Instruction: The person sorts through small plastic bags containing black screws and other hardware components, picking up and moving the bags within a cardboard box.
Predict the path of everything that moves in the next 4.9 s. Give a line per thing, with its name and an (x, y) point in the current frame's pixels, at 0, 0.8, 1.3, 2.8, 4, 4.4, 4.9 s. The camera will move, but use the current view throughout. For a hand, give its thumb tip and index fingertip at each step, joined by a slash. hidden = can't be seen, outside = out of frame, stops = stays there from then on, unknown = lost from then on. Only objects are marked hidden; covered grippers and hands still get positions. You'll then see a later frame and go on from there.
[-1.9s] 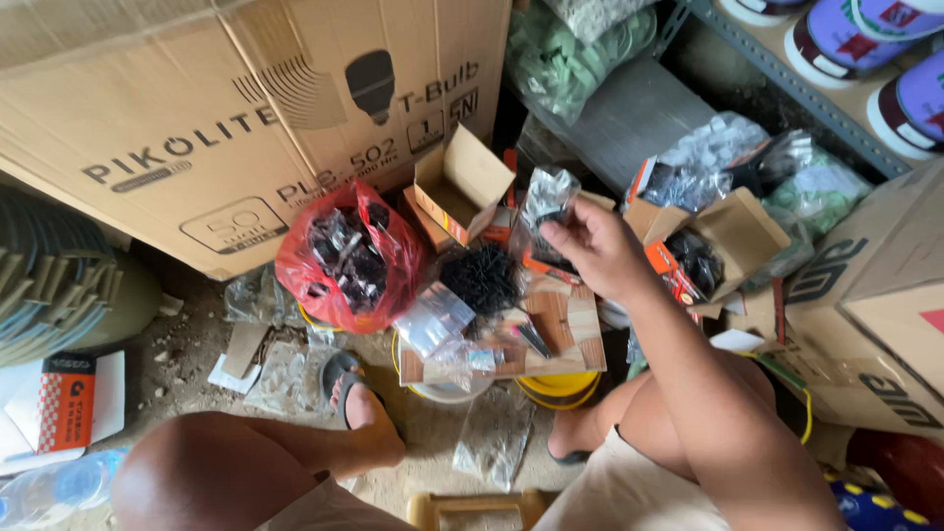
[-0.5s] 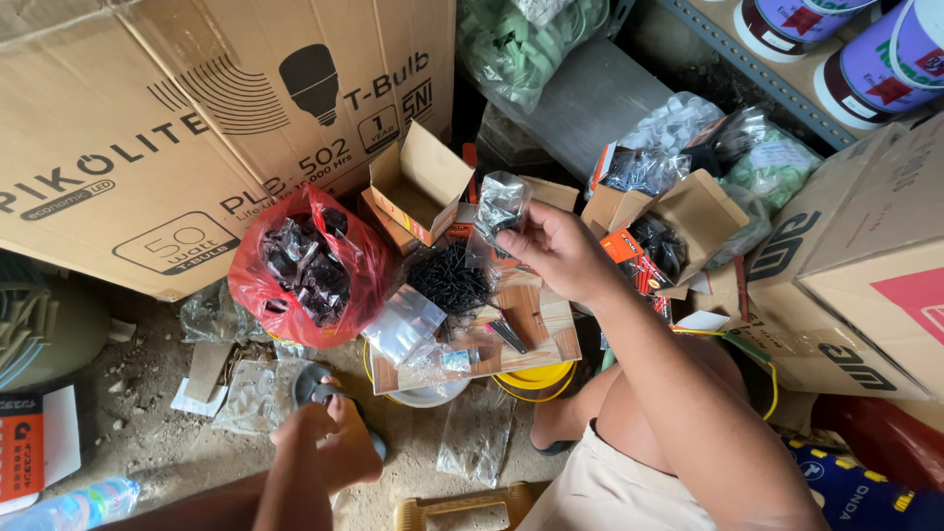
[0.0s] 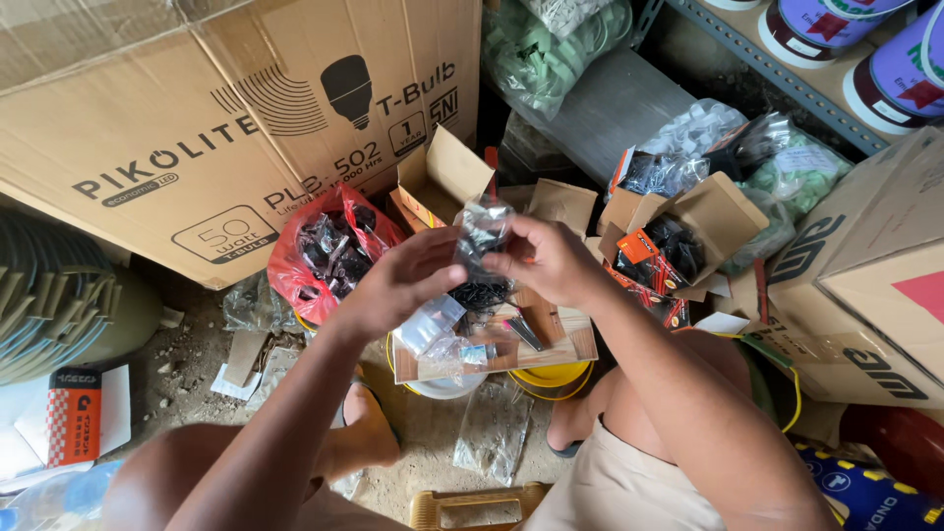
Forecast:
small clear bag filled with black screws: (482, 240) (482, 262) (491, 233) (492, 241) (492, 255) stops
left hand: (473, 274)/(466, 236) (491, 280)/(498, 255) (494, 238)/(499, 224) (481, 220)/(482, 217) (479, 224)/(485, 225) (488, 227)/(494, 227) (480, 232)/(486, 223)
right hand: (479, 261)/(483, 247) (504, 274)/(507, 254) (516, 238)/(516, 195) (506, 216)/(502, 211) (515, 225)/(492, 219) (514, 233)/(507, 222) (517, 232)/(508, 222)

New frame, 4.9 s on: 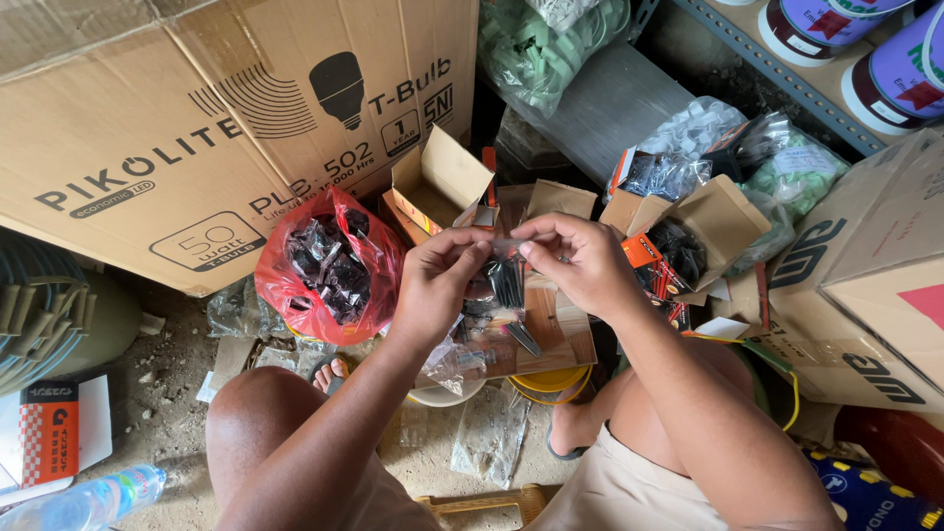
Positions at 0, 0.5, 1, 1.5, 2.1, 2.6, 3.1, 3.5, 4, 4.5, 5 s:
small clear bag filled with black screws: (504, 274) (505, 274) (497, 275) (499, 277) (478, 268) (457, 268) (445, 263) (451, 262) (470, 273) (476, 275) (466, 268)
small metal stapler with pink tips: (522, 336) (522, 336) (522, 336) (522, 336) (522, 336) (511, 333) (503, 315) (500, 242) (491, 263) (485, 262) (478, 256)
left hand: (485, 246)/(491, 236) (488, 249)/(494, 238) (491, 253)/(492, 238) (496, 256)/(495, 248) (470, 244)/(473, 247) (448, 244)/(452, 244) (439, 240)/(443, 239) (447, 241)/(452, 235) (474, 252)/(479, 248) (475, 253)/(478, 251) (467, 246)/(469, 243)
right hand: (525, 247)/(515, 236) (530, 245)/(513, 245) (523, 255)/(513, 250) (523, 253)/(516, 254) (516, 259)/(500, 240) (512, 340)/(530, 326) (498, 321)/(512, 307) (503, 258)/(495, 226) (486, 282)/(493, 250) (481, 279)/(496, 252) (479, 267)/(488, 248)

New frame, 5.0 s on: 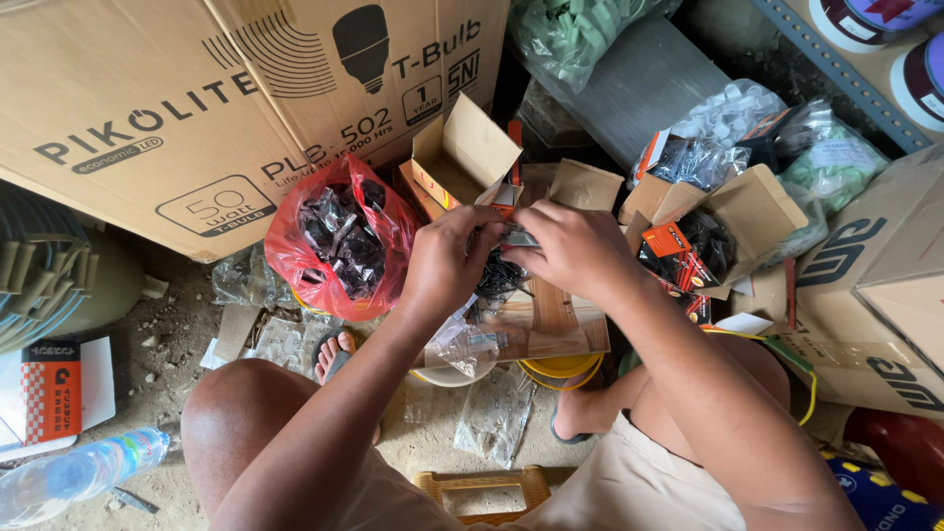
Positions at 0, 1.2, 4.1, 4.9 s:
small metal stapler with pink tips: (518, 236) (534, 250) (571, 192) (558, 198)
right hand: (512, 247)/(521, 227) (519, 256)/(521, 232) (563, 207)/(571, 197) (530, 227)/(547, 191)

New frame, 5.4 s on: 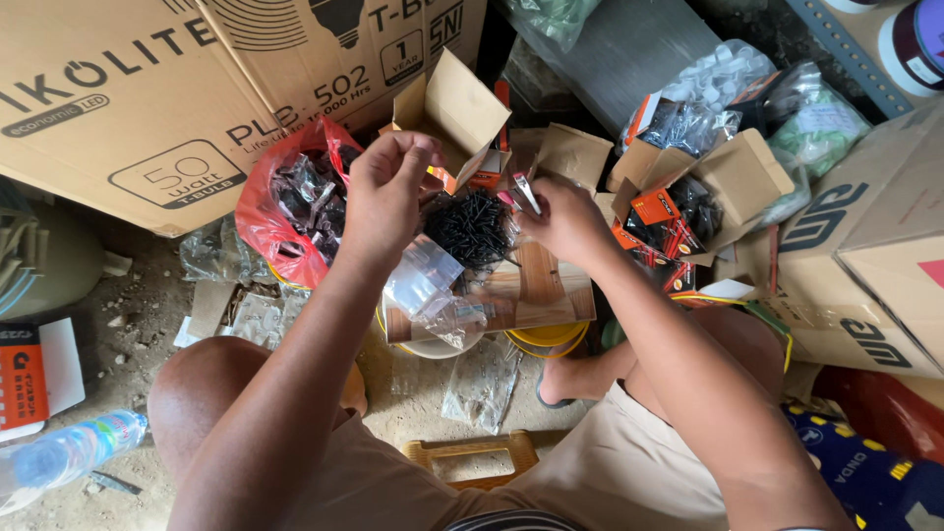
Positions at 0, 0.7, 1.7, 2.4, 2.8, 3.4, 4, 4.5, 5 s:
small metal stapler with pink tips: (522, 196) (522, 269) (534, 276) stops
small clear plastic bag: hidden hidden (427, 281) (473, 203) (464, 211) (456, 197) (469, 176) (481, 192) (473, 233)
black screw: hidden hidden hidden hidden hidden hidden hidden (511, 167) (539, 148)
left hand: (428, 141)/(442, 145) (425, 142)/(439, 145) (432, 147)/(448, 153) (466, 175)/(432, 176) (473, 182)/(470, 184) (464, 197)/(454, 187) (460, 185)/(464, 172) (479, 192)/(487, 203) (495, 216)/(485, 218)
right hand: (517, 218)/(530, 205) (533, 282)/(539, 270) (437, 277)/(438, 282) (470, 213)/(467, 203) (472, 206)/(464, 206) (467, 234)/(472, 231) (494, 221)/(495, 223) (527, 178)/(521, 172) (540, 162)/(536, 147)

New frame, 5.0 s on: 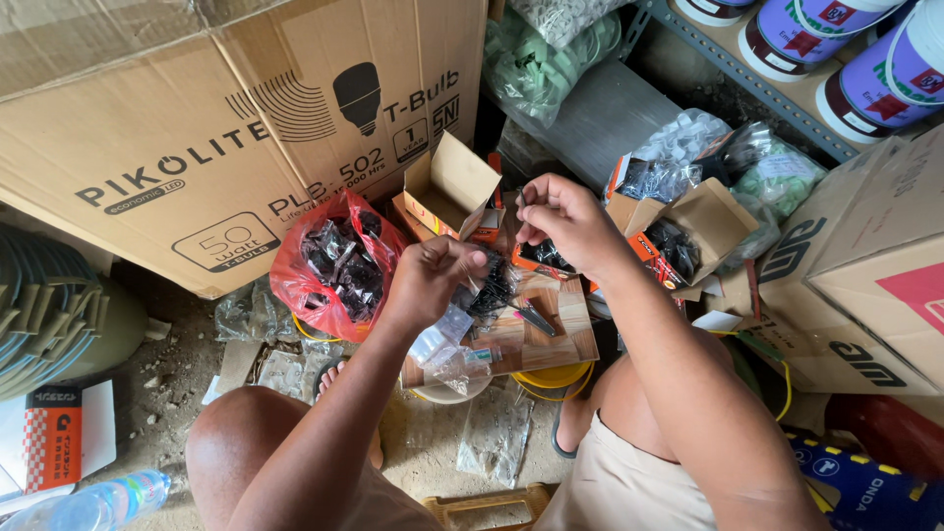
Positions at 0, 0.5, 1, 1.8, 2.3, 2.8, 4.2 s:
small clear plastic bag: (472, 271) (462, 266) (474, 269) (475, 267) (469, 272) (472, 279) (457, 246)
black screw: (522, 201) (522, 195) (520, 197) (488, 244) hidden hidden hidden
left hand: (489, 256)/(482, 260) (482, 261)/(470, 243) (470, 254)/(482, 257) (480, 277)/(476, 258) (488, 281)/(482, 271) (489, 283)/(485, 280) (433, 238)/(446, 236)
right hand: (524, 211)/(520, 200) (525, 206)/(517, 187) (521, 211)/(507, 177) (496, 238)/(493, 227) (484, 271)/(484, 262) (481, 282)/(485, 284) (470, 274)/(464, 262)

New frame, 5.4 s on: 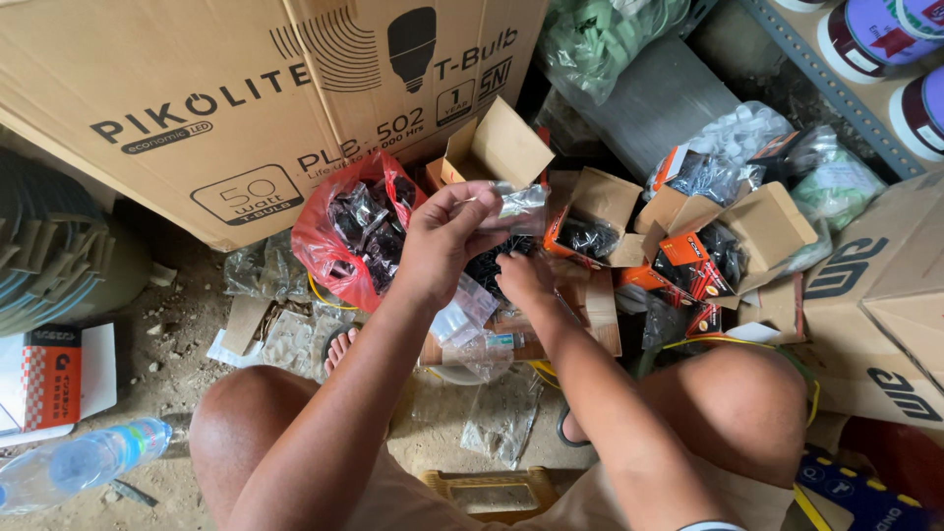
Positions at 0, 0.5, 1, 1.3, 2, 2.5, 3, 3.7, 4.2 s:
black screw: hidden hidden (552, 163) (571, 194) (541, 214) hidden hidden hidden hidden
left hand: (489, 196)/(490, 191) (498, 199)/(486, 195) (490, 180)/(486, 184) (493, 176)/(487, 180) (519, 190)/(512, 195) (521, 194)/(516, 197) (510, 187)/(507, 190) (502, 184)/(495, 185) (491, 181)/(488, 184)
right hand: (495, 275)/(499, 264) (494, 278)/(501, 273) (570, 174)/(567, 156) (588, 201)/(584, 188) (551, 222)/(546, 213) (552, 212)/(549, 207) (555, 205)/(543, 213) (565, 180)/(546, 189) (507, 275)/(502, 273)

